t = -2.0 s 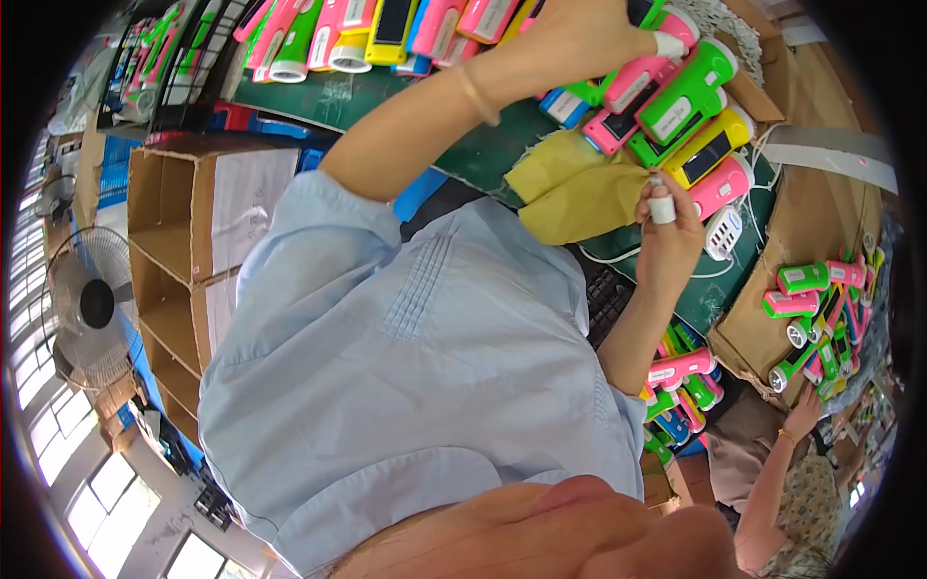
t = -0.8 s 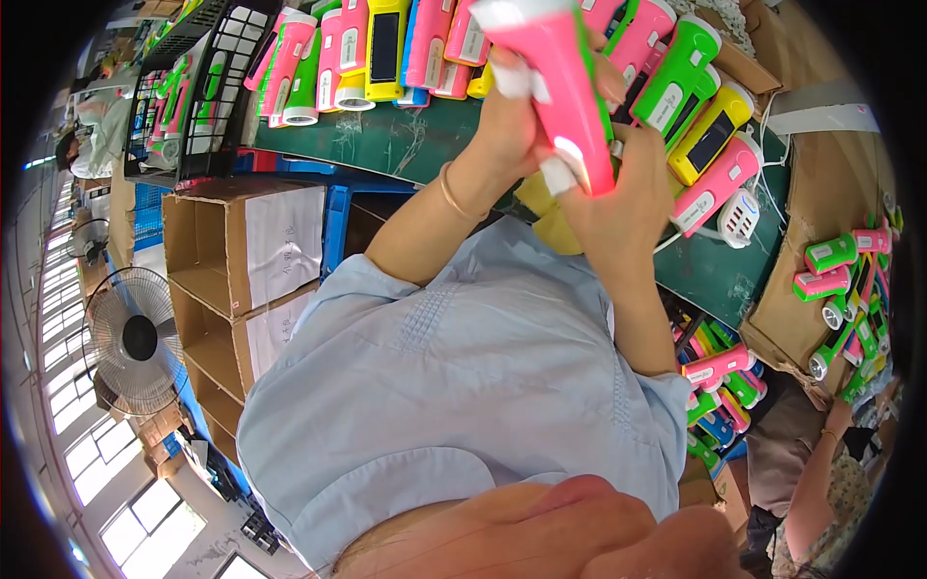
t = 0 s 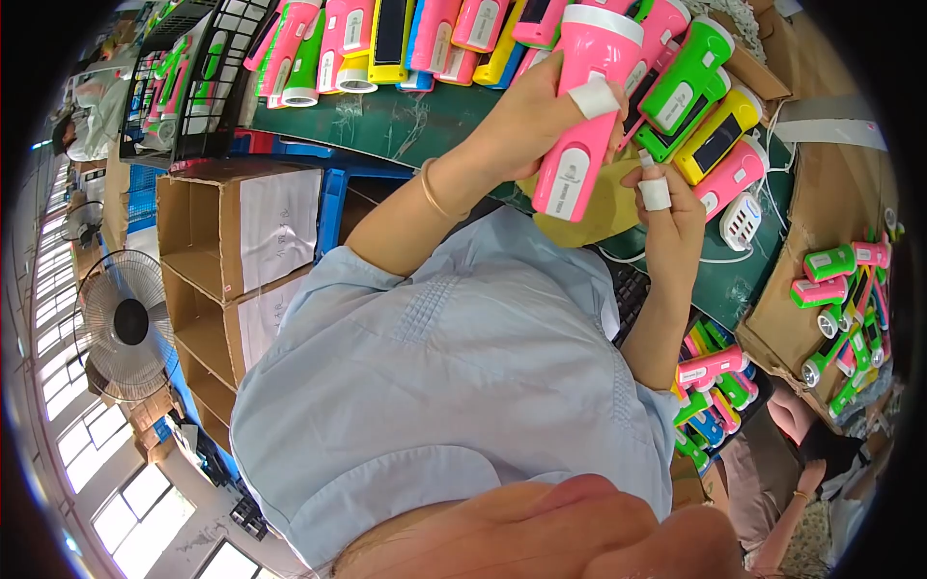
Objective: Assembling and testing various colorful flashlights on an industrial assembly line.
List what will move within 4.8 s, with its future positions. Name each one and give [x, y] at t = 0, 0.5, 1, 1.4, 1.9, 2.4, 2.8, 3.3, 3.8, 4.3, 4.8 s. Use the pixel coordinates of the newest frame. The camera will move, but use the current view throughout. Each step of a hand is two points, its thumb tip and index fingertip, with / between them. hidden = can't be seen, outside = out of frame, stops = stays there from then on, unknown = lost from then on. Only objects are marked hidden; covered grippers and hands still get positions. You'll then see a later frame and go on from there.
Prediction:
pink and green flashlight: [587, 110] [589, 117] [607, 109] [555, 89] [620, 95] [816, 171] [847, 238] [847, 156] stops
pink and yellow flashlight: hidden hidden hidden hidden hidden hidden hidden [611, 158] [589, 165] [613, 106] [589, 42]
white charging cable: [724, 261] [727, 260] [729, 260] [732, 260] [713, 232] hidden hidden hidden hidden [722, 263] hidden
left hand: [613, 95]/[621, 80] [632, 160]/[620, 81] [627, 149]/[598, 84] [618, 49]/[593, 15] [609, 106]/[619, 48] outside outside [580, 145]/[622, 210] [618, 158]/[629, 149] [631, 72]/[642, 75] outside
right hand: [644, 173]/[627, 179] [630, 138]/[623, 146] [631, 114]/[641, 131] [676, 156]/[667, 117] [586, 141]/[633, 118] [812, 217]/[804, 213] [848, 264]/[851, 256] [676, 127]/[678, 72] [650, 135]/[672, 103] [671, 183]/[664, 159] [680, 130]/[674, 113]

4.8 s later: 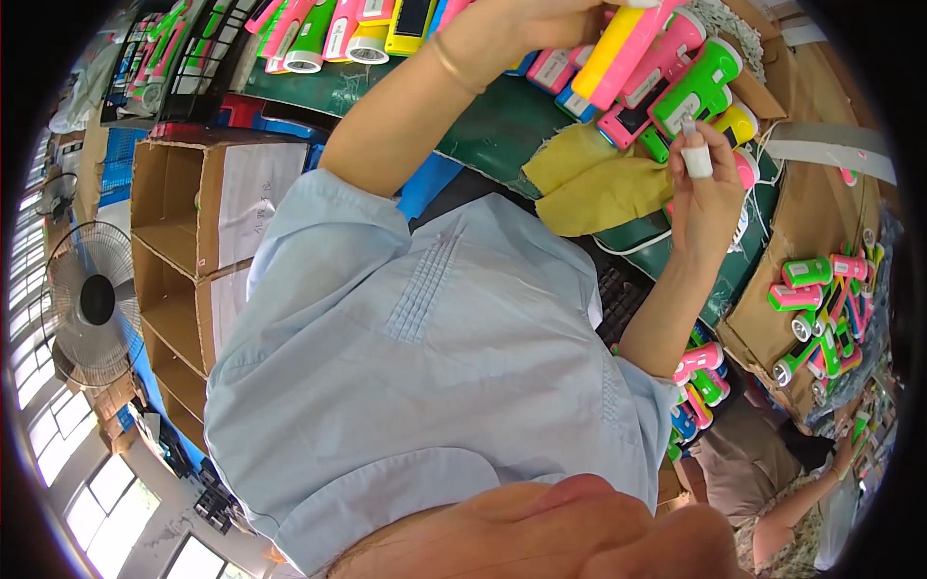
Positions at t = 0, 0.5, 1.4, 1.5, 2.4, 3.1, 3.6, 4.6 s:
pink and yellow flashlight: [623, 46] [647, 77] [612, 81] [610, 83] [625, 113] [636, 103] [635, 120] [817, 122]
white charging cable: hidden hidden [708, 252] [712, 255] hidden [707, 234] [697, 226] hidden
left hand: outside/[668, 9] outside/[654, 22] [635, 70]/[633, 59] [643, 77]/[636, 54] [638, 149]/[618, 90] [647, 89]/[650, 67] [572, 3]/[650, 64] outside
right hand: [693, 139]/[688, 123] [570, 177]/[585, 151] [646, 157]/[626, 143] [645, 167]/[624, 163] [657, 130]/[656, 139] [637, 143]/[628, 111] [607, 152]/[604, 132] [788, 225]/[794, 216]

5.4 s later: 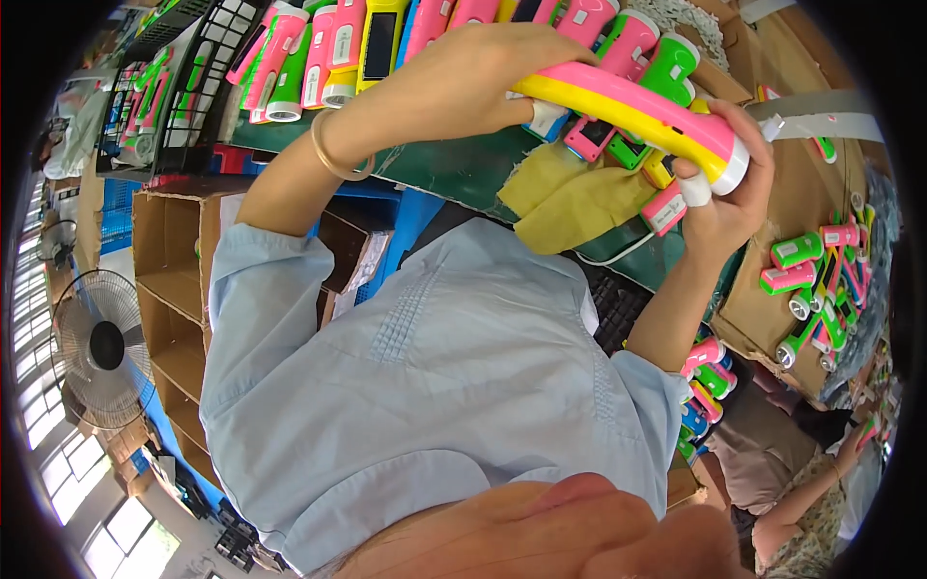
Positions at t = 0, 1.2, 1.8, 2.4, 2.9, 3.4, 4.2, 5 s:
yellow and pink flashlight: [637, 113] [588, 167] [556, 221] [558, 159] [604, 305] [655, 415] [655, 415] hidden
pink flashlight with white label: [701, 356] [701, 356] [701, 356] [701, 356] [692, 355] [687, 354] [678, 355] hidden
white charging cable: hidden hidden [688, 230] [681, 257] [719, 284] [712, 311] [669, 290] [706, 288]
left hand: [550, 110]/[589, 58] [564, 206]/[565, 161] [591, 248]/[600, 209] [580, 102]/[606, 130] [620, 321]/[624, 290] [643, 396]/[661, 391] [624, 359]/[651, 350] outside
right hand: [672, 151]/[728, 112] [615, 125]/[601, 125] [600, 144]/[608, 156] [603, 200]/[596, 190] [777, 271]/[770, 250] [767, 397]/[774, 373] [697, 416]/[690, 431] [743, 281]/[746, 278]

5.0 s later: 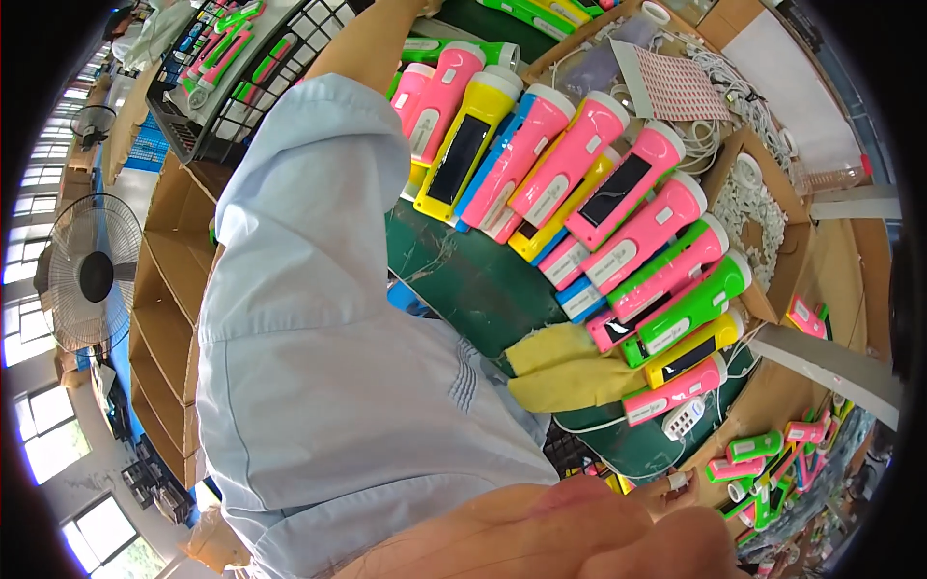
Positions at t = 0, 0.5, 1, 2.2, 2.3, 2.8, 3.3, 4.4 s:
blue and green flashlight: hidden [546, 101] [609, 354] [578, 347] [576, 347] [570, 383] [559, 397] [566, 365]
left hand: [431, 11]/[428, 1] [507, 149]/[551, 49] [542, 332]/[581, 273] [618, 315]/[625, 341] [616, 321]/[624, 339] [581, 408]/[599, 353] [567, 430]/[575, 393] [613, 346]/[605, 356]
right hand: [690, 474]/[694, 470] [695, 381]/[683, 319] [613, 393]/[696, 387] [555, 417]/[566, 398] [571, 414]/[584, 389] [629, 401]/[644, 387] [615, 367]/[618, 351] [559, 453]/[553, 446]

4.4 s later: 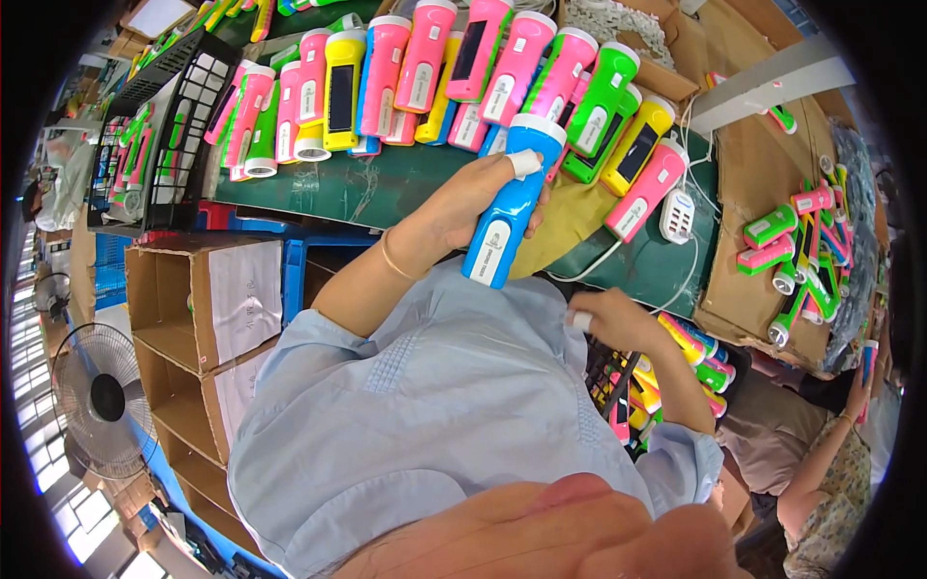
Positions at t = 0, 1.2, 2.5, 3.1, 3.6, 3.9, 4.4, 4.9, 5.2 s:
blue and green flashlight: [513, 203] [540, 226] [525, 95] [531, 147] [488, 128] [515, 130] [527, 158] [533, 148] [505, 138]
left hand: [538, 157]/[544, 179] [556, 250]/[544, 190] [575, 83]/[502, 23] [516, 72]/[556, 87] [425, 81]/[521, 71] [481, 75]/[538, 95] [550, 191]/[502, 81] [558, 179]/[521, 118] [543, 128]/[517, 83]
right hand: [580, 320]/[570, 318] [562, 172]/[558, 165] [617, 167]/[613, 154] [547, 242]/[547, 230] [505, 215]/[519, 182] [537, 194]/[547, 171] [597, 190]/[583, 191] [557, 161]/[575, 181] [624, 181]/[617, 145]

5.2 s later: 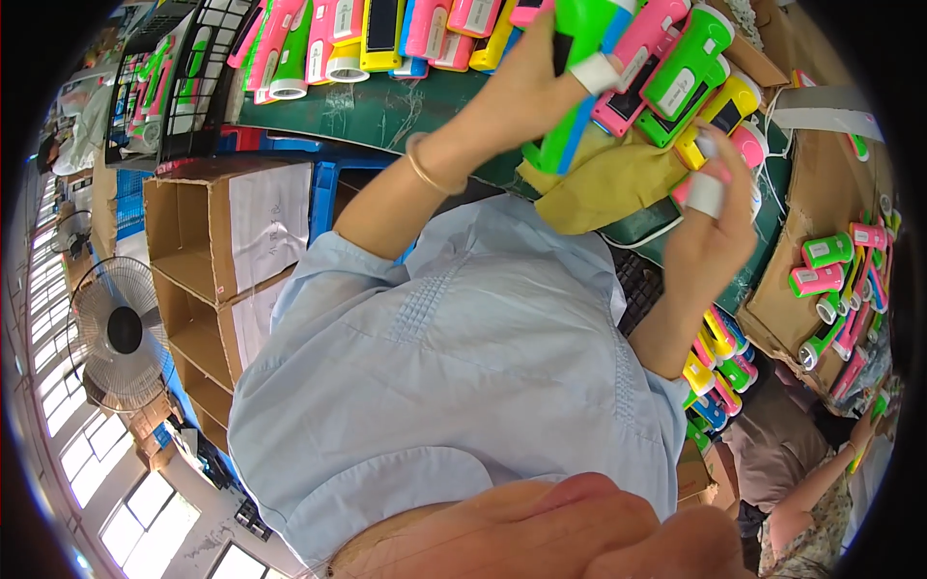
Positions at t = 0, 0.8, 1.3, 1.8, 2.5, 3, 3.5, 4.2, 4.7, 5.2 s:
blue and green flashlight: [579, 80] [604, 81] [603, 89] [824, 216] [829, 143] stops
green and yellow flashlight: hidden hidden hidden hidden outside [662, 135] [635, 156] [608, 116] [576, 31] [567, 54]
left hand: [627, 78]/[598, 22] outside/[604, 11] [541, 15]/[629, 48] outside unknown
right hand: [711, 161]/[712, 121] [604, 104]/[594, 91] [603, 125]/[598, 108] [819, 222]/[812, 213] [713, 135]/[707, 116] [738, 170]/[744, 135] [625, 174]/[693, 104] [679, 172]/[674, 147] [671, 113]/[673, 102] [557, 195]/[560, 159]

